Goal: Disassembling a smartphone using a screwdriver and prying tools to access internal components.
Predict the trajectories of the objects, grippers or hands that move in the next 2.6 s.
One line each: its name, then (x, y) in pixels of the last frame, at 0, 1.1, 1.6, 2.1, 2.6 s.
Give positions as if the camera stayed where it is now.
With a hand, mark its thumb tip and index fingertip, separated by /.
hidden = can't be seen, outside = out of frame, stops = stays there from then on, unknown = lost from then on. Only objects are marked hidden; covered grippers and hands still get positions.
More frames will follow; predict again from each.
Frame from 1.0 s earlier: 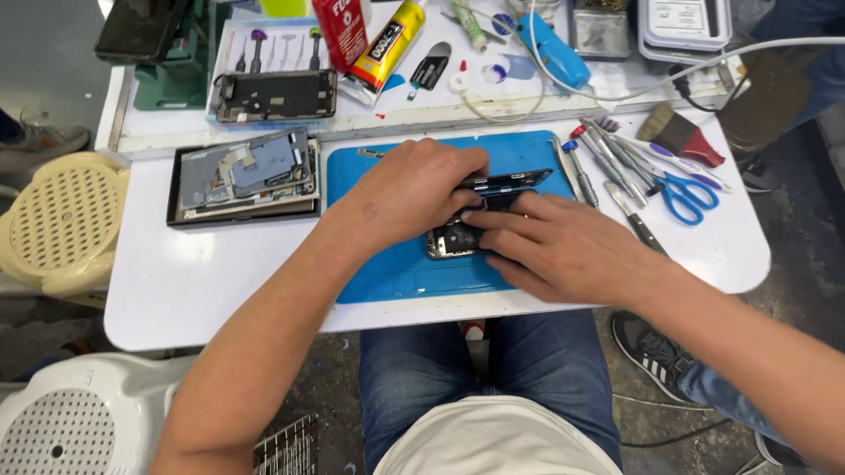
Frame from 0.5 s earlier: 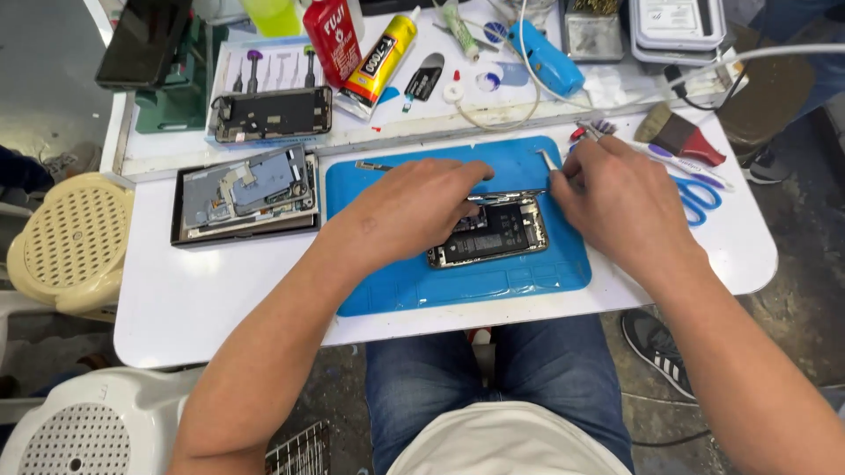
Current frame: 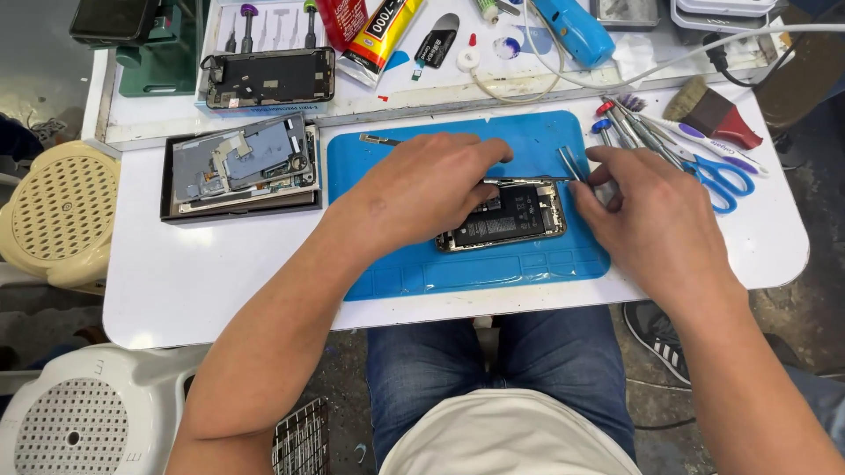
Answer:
metal tweezers: (574, 170) (552, 212) stops
left hand: (492, 195)/(503, 162) (489, 197)/(505, 156) (489, 195)/(509, 150) stops
right hand: (578, 188)/(589, 154) (542, 217)/(527, 200) stops

